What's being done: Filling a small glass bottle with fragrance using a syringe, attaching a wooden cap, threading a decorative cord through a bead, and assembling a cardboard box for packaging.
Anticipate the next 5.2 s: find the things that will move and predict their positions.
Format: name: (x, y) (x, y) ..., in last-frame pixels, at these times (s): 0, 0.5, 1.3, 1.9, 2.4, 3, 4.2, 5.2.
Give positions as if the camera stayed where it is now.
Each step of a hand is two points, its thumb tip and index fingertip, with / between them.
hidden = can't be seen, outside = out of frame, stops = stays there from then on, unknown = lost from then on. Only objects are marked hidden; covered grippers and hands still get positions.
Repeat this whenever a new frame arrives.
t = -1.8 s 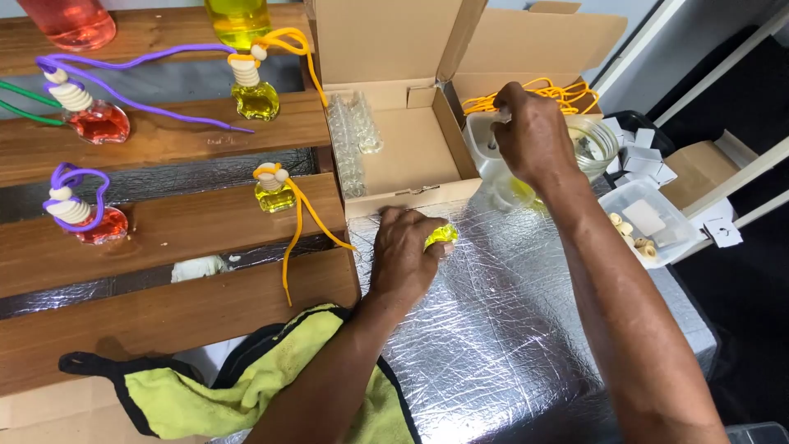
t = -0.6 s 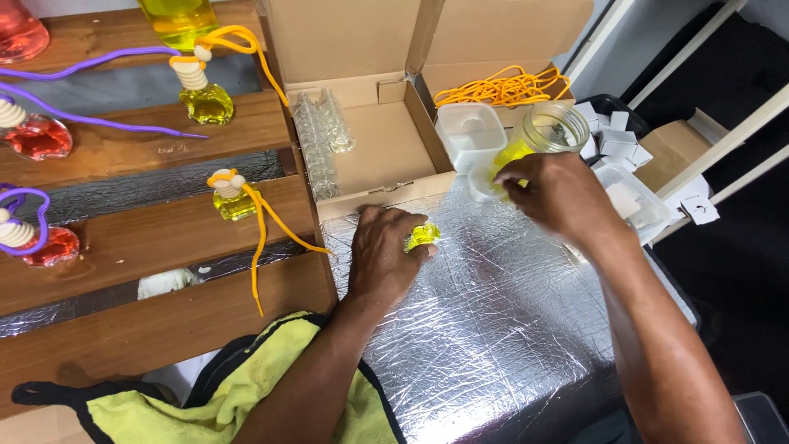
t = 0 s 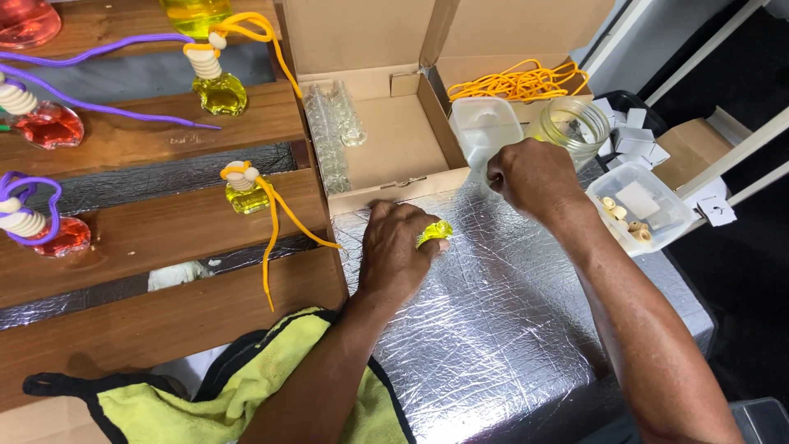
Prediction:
left hand: (440, 245)/(437, 223) (431, 234)/(437, 209) (433, 234)/(434, 215) (430, 236)/(433, 221) (430, 236)/(433, 221) (431, 234)/(430, 218) (436, 228)/(433, 198) (438, 230)/(430, 202)
right hand: (495, 184)/(491, 176) (485, 182)/(476, 173) (446, 214)/(445, 209) (444, 217)/(441, 213) (444, 216)/(438, 212) (443, 215)/(437, 212) (694, 144)/(708, 139) (643, 210)/(616, 194)

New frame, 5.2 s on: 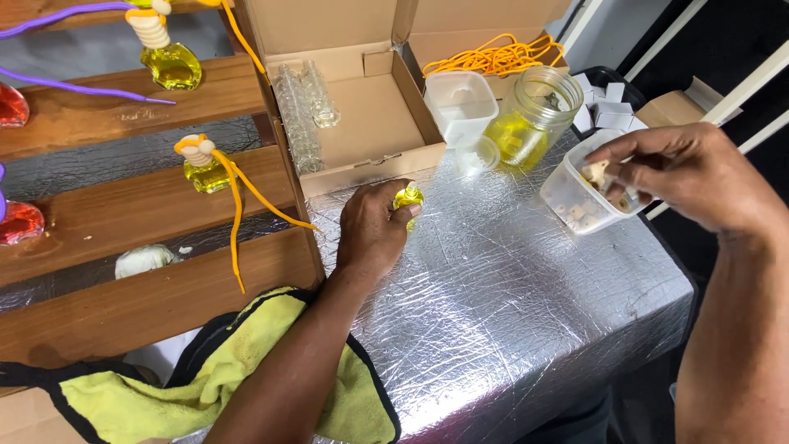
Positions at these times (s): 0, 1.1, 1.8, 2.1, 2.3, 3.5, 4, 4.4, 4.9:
small glass bottle of yellow fragrance: (408, 200) (388, 195) (385, 199) stops
wooden cap: (598, 173) (449, 202) hidden hidden hidden hidden hidden hidden hidden
wooden cap: hidden hidden hidden hidden hidden (468, 241) (468, 239) (467, 237) (451, 221)
orange cord: hidden hidden hidden hidden hidden hidden hidden outside (547, 147)
left hand: (414, 209)/(406, 181) (394, 205)/(383, 187) (436, 194)/(413, 200) (488, 279)/(464, 285) (483, 263)/(457, 270) (475, 252)/(477, 241) (473, 247)/(474, 240) (475, 249)/(478, 240) (448, 220)/(460, 218)
right hand: (614, 175)/(587, 160) (459, 204)/(438, 195) (603, 183)/(594, 159) (619, 195)/(576, 188) (606, 193)/(569, 195) (499, 96)/(500, 76) (509, 80)/(503, 69) outside (591, 136)/(581, 139)

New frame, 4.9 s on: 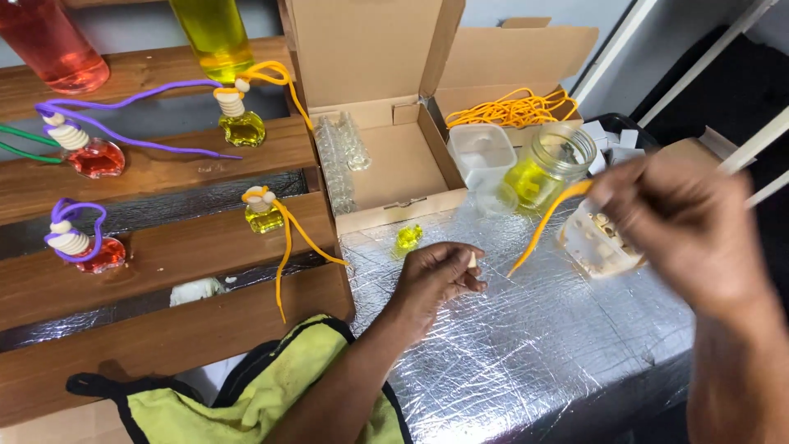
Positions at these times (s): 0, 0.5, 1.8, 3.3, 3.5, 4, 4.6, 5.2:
wooden cap: (472, 259) (471, 260) (481, 272) (485, 277) (487, 280) (485, 274) (489, 279) (490, 283)
orange cord: (561, 200) (547, 315) (593, 333) (606, 337) stops
left hand: (470, 258)/(481, 256) (471, 252)/(479, 249) (486, 281)/(490, 262) (488, 289)/(489, 268) (490, 293)/(491, 271) (488, 286)/(488, 265) (491, 289)/(494, 270) (496, 296)/(497, 272)
right hand: (600, 192)/(591, 194) (540, 273)/(522, 258) (503, 283)/(502, 292) (501, 285)/(501, 294) (500, 286)/(497, 293) (499, 287)/(496, 277) (503, 289)/(499, 297) (502, 290)/(497, 298)

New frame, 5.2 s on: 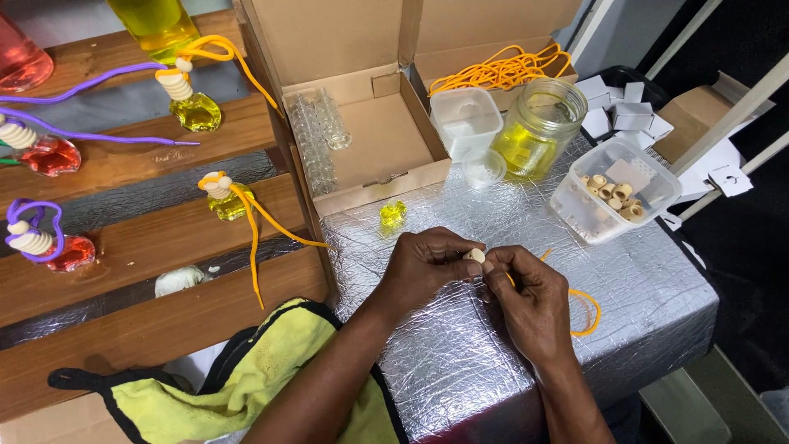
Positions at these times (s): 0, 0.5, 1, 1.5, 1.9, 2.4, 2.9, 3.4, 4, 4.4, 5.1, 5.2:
wooden cap: (476, 257) (474, 255) (474, 251) (474, 255) (475, 254) (496, 258) (546, 269) (506, 268) (492, 260) (488, 260) (474, 239) (468, 234)
orange cord: (592, 306) (589, 305) (584, 303) (587, 304) (587, 304) (511, 276) (514, 256) (521, 280) (511, 273) (508, 270) (498, 248) (494, 244)
left hand: (482, 270)/(483, 246) (478, 265)/(482, 245) (476, 264)/(467, 233) (470, 252)/(474, 251) (465, 250)/(468, 249) (448, 238)/(456, 244) (423, 226)/(429, 216) (475, 261)/(485, 262) (490, 269)/(493, 240) (476, 253)/(487, 252) (459, 249)/(474, 228) (457, 241)/(467, 222)
right hand: (487, 263)/(483, 272) (479, 266)/(479, 275) (481, 267)/(482, 253) (481, 264)/(483, 252) (484, 261)/(483, 248) (486, 265)/(491, 252) (538, 277)/(544, 265) (501, 275)/(504, 266) (485, 269)/(493, 247) (486, 276)/(492, 247) (497, 265)/(498, 236) (503, 265)/(499, 247)

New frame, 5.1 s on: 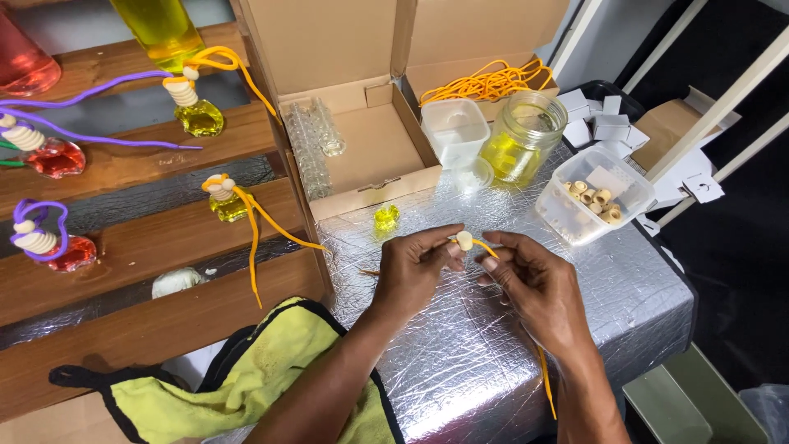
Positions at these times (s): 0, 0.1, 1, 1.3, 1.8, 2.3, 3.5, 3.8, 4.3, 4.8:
wooden cap: (464, 241) (457, 235) (453, 224) (451, 224) (432, 222) (442, 239) (446, 240) (441, 239) (438, 240) (434, 242)
orange cord: (486, 248) (482, 245) (473, 253) (472, 254) (466, 255) (487, 245) (471, 257) (495, 263) (497, 263) (492, 259)
left hand: (449, 250)/(463, 230) (447, 242)/(456, 225) (452, 236)/(453, 206) (457, 237)/(452, 215) (440, 230)/(432, 221) (446, 246)/(442, 238) (450, 248)/(444, 241) (446, 247)/(440, 242) (441, 245)/(436, 243) (438, 247)/(433, 246)
right hand: (485, 264)/(485, 237) (490, 265)/(487, 247) (432, 287)/(440, 240) (428, 282)/(441, 232) (497, 289)/(491, 305) (508, 270)/(509, 243) (476, 243)/(463, 226) (528, 246)/(513, 229) (546, 292)/(545, 267) (528, 264)/(518, 254)

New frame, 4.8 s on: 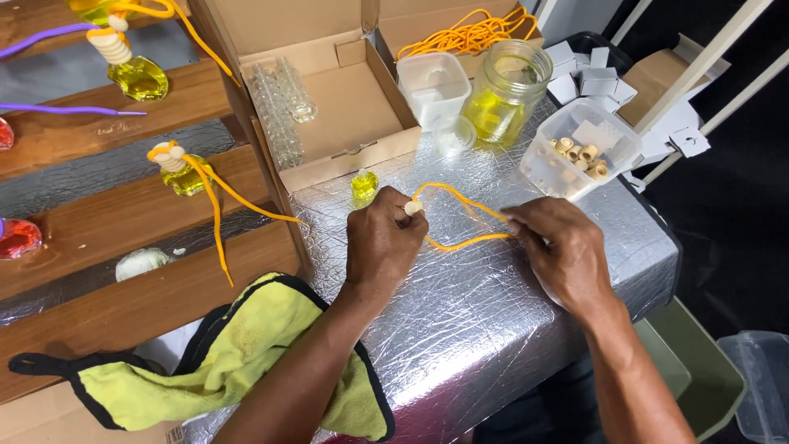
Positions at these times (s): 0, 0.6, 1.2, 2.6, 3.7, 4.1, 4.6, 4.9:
wooden cap: (413, 208) (400, 208) (397, 221) (387, 227) (383, 225) (383, 227) (381, 225) hidden
orange cord: (473, 222) (462, 224) (471, 233) (453, 238) (448, 235) (455, 240) (452, 239) (463, 247)
left hand: (417, 213)/(412, 212) (405, 213)/(397, 214) (404, 226)/(390, 229) (393, 233)/(379, 231) (388, 231)/(372, 229) (385, 235)/(371, 228) (385, 235)/(373, 231) (422, 225)/(394, 202)
right hand: (511, 225)/(500, 216) (542, 255)/(529, 242) (552, 248)/(543, 243) (514, 257)/(510, 250) (510, 238)/(508, 234) (526, 244)/(520, 240) (525, 258)/(524, 253) (525, 260)/(519, 254)

